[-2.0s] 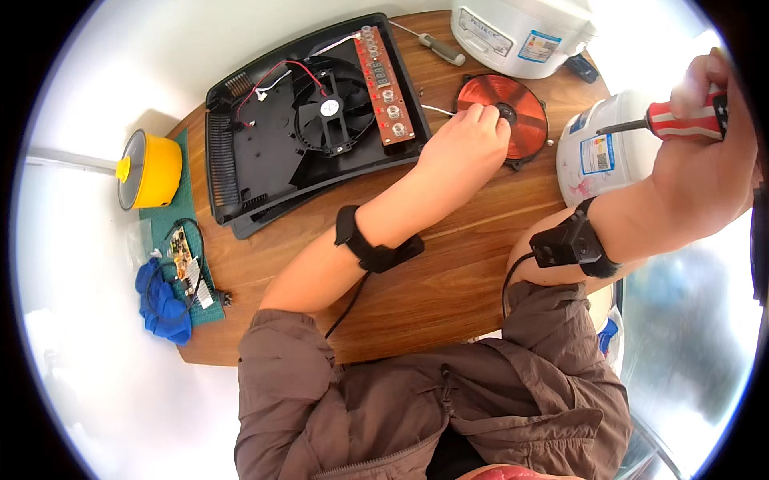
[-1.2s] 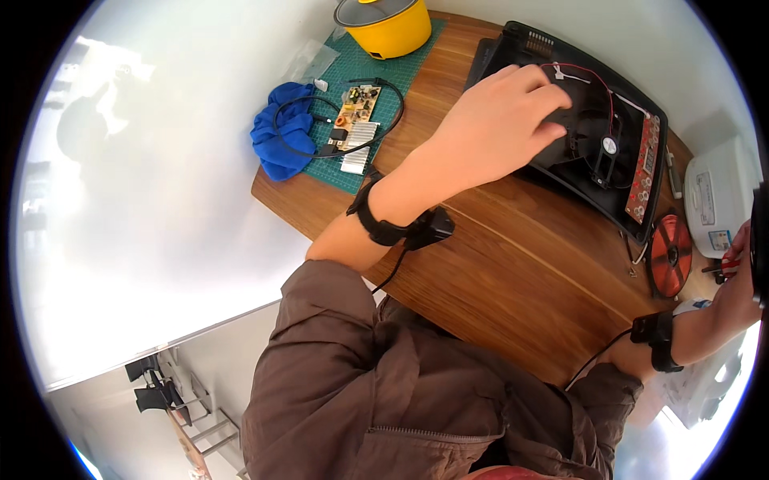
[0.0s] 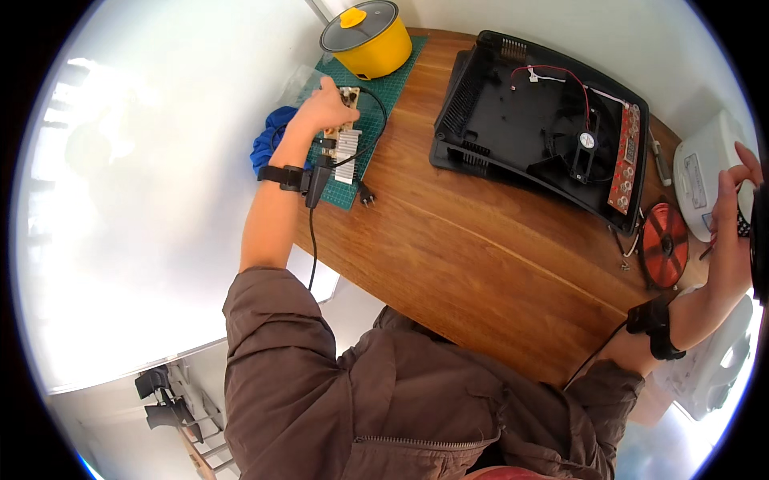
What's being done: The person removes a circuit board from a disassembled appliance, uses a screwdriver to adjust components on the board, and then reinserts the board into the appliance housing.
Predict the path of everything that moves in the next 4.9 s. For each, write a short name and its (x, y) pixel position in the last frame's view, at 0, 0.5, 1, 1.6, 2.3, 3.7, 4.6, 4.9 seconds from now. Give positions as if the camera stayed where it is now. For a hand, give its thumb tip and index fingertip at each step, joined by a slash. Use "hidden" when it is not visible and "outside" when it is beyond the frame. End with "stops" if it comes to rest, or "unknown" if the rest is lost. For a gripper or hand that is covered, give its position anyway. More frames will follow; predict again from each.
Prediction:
circuit board with heatsink and power cord: (344, 132) (333, 74) (402, 40) (587, 97) (661, 120) (678, 132) (668, 110) (668, 112)
stars-and-stripes screwdriver: (739, 223) (736, 218) (685, 195) (615, 195) (661, 197) (642, 194) (632, 173) (633, 176)
left hand: (354, 113)/(327, 90) (348, 74)/(315, 45) (432, 52)/(404, 49) (546, 174)/(576, 164) (541, 185)/(552, 146) (606, 134)/(604, 120) (601, 133)/(613, 111) (597, 133)/(622, 119)
right hand: (725, 161)/(738, 143) (717, 162)/(730, 137) (650, 161)/(660, 125) (608, 121)/(574, 109) (681, 138)/(646, 81) (658, 169)/(659, 134) (673, 116)/(660, 93) (676, 121)/(660, 96)

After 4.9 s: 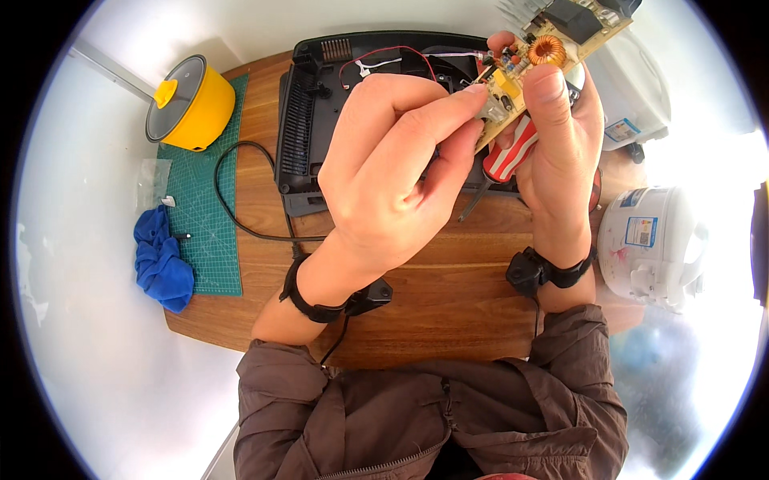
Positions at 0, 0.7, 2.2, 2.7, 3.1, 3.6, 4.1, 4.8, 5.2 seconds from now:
circuit board with heatsink and power cord: (541, 58) (529, 61) (511, 67) (486, 68) (481, 70) (490, 69) (498, 65) (512, 62) (526, 75)
stars-and-stripes screwdriver: (512, 149) (510, 150) (491, 146) (510, 94) (508, 90) (511, 92) (520, 89) (498, 146) (512, 148)
left hand: (450, 119)/(477, 94) (443, 120)/(474, 77) (447, 128)/(447, 108) (438, 106)/(436, 103) (437, 106)/(438, 101) (445, 107)/(446, 102) (444, 106)/(446, 101) (477, 117)/(479, 98) (481, 110)/(488, 94)
right hand: (555, 65)/(520, 37) (549, 62)/(506, 39) (466, 110)/(503, 30) (451, 81)/(485, 39) (447, 67)/(482, 23) (427, 106)/(486, 8) (438, 76)/(493, 10) (508, 73)/(506, 24) (566, 64)/(524, 23)

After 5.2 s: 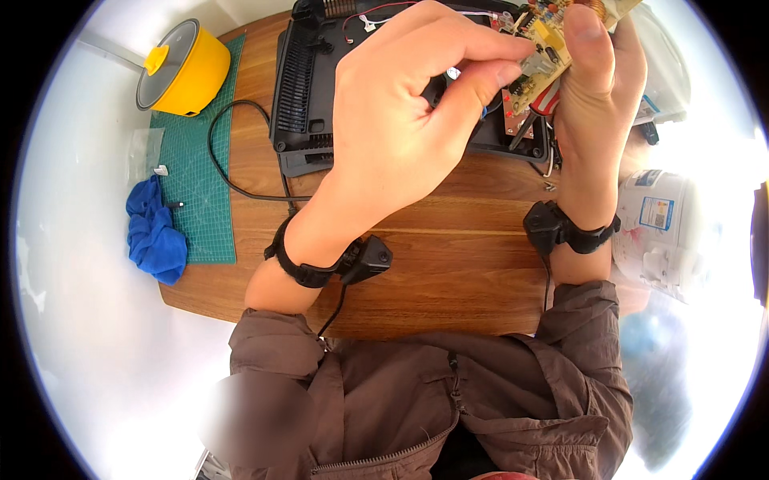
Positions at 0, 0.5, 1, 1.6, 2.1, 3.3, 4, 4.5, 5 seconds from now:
circuit board with heatsink and power cord: (562, 22) (577, 24) (572, 27) outside outside (482, 0) outside outside (473, 23)
stars-and-stripes screwdriver: (546, 98) (546, 105) (546, 109) (605, 83) (595, 90) (588, 91) (579, 89) (585, 92) (742, 219)
left hand: (508, 56)/(516, 40) (489, 18)/outside (526, 133)/(487, 5) (388, 35)/outside (372, 25)/outside (427, 56)/outside (379, 24)/outside (356, 25)/outside (350, 36)/outside
right hand: (620, 6)/outside (679, 30)/outside (596, 34)/outside (655, 13)/outside (602, 5)/outside (575, 6)/outside (551, 20)/outside (573, 20)/outside unknown

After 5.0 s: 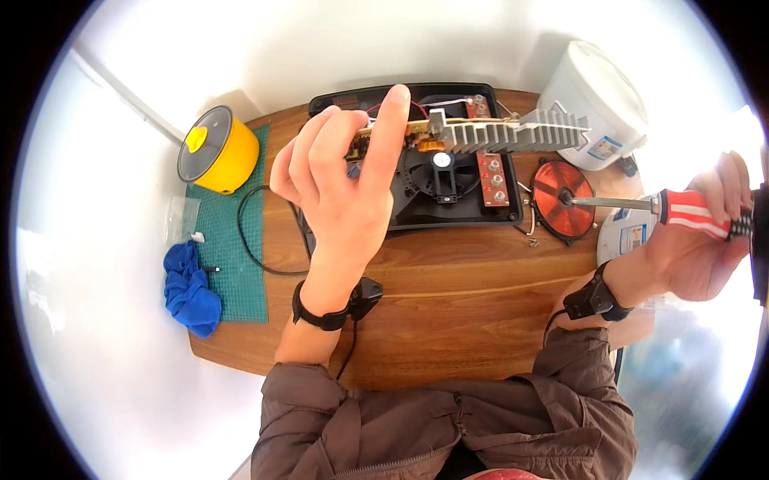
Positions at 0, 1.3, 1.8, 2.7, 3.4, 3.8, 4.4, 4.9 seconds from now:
circuit board with heatsink and power cord: (435, 132) (422, 171) (414, 181) (303, 131) (324, 151) (345, 156) (386, 135) (420, 162)
stars-and-stripes screwdriver: (691, 211) (609, 208) (602, 232) (579, 161) (560, 169) (571, 149) (557, 106) (570, 105)
left hand: (355, 148)/(398, 94) (355, 136)/(394, 149) (349, 136)/(396, 161) (361, 216)/(359, 75) (285, 244)/(417, 104) (312, 241)/(434, 121) (396, 169)/(425, 123) (441, 191)/(460, 153)
right hand: (740, 244)/(749, 207) (576, 272)/(562, 192) (547, 311)/(556, 227) (531, 181)/(529, 125) (513, 189)/(505, 135) (562, 148)/(557, 71) (566, 94)/(594, 43) (573, 115)/(662, 62)

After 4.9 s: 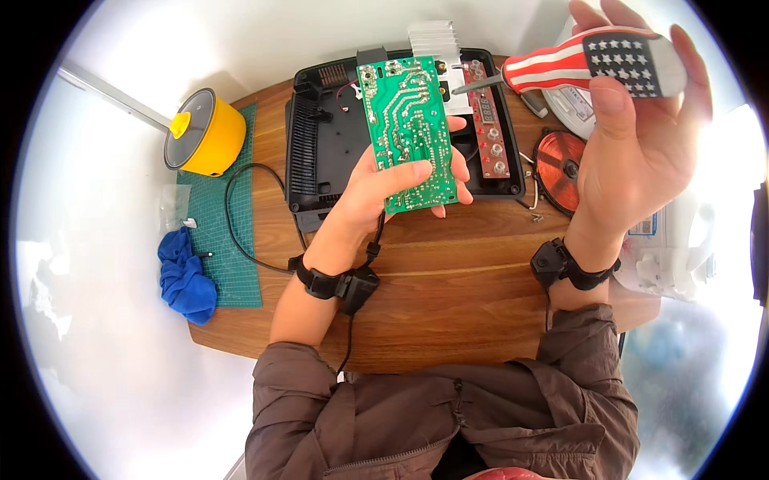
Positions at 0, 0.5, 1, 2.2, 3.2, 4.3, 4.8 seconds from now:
circuit board with heatsink and power cord: (407, 132) (409, 133) (409, 132) (376, 119) (428, 147) stops
stars-and-stripes screwdriver: (577, 64) (574, 69) (554, 69) (536, 66) (557, 83) (523, 91) (530, 88)
left hand: (431, 163)/(453, 121) (436, 169)/(459, 123) (435, 166)/(457, 123) (422, 147)/(424, 96) (450, 181)/(471, 144) stops
right hand: (582, 73)/(679, 27) (595, 74)/(680, 39) (559, 93)/(666, 23) (543, 117)/(621, 38) (551, 159)/(640, 23) (575, 76)/outside (599, 56)/outside

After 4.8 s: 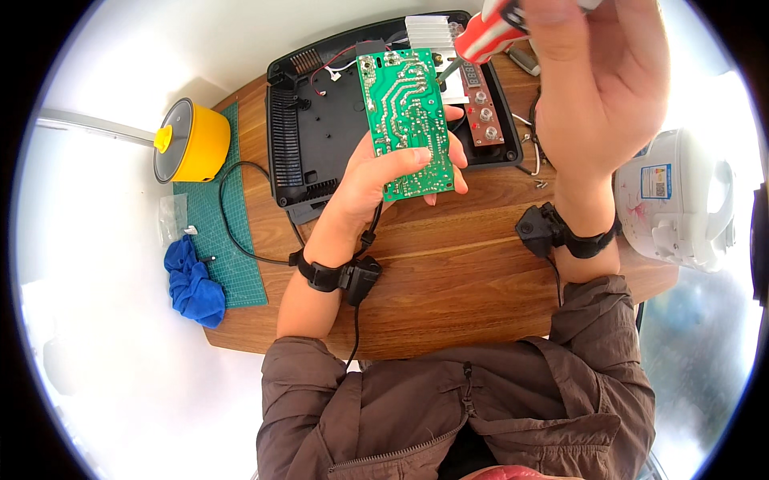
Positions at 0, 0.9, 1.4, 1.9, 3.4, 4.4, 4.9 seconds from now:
stars-and-stripes screwdriver: (489, 32) (481, 25) (469, 29) (487, 21) (463, 37) (486, 22) (489, 27)

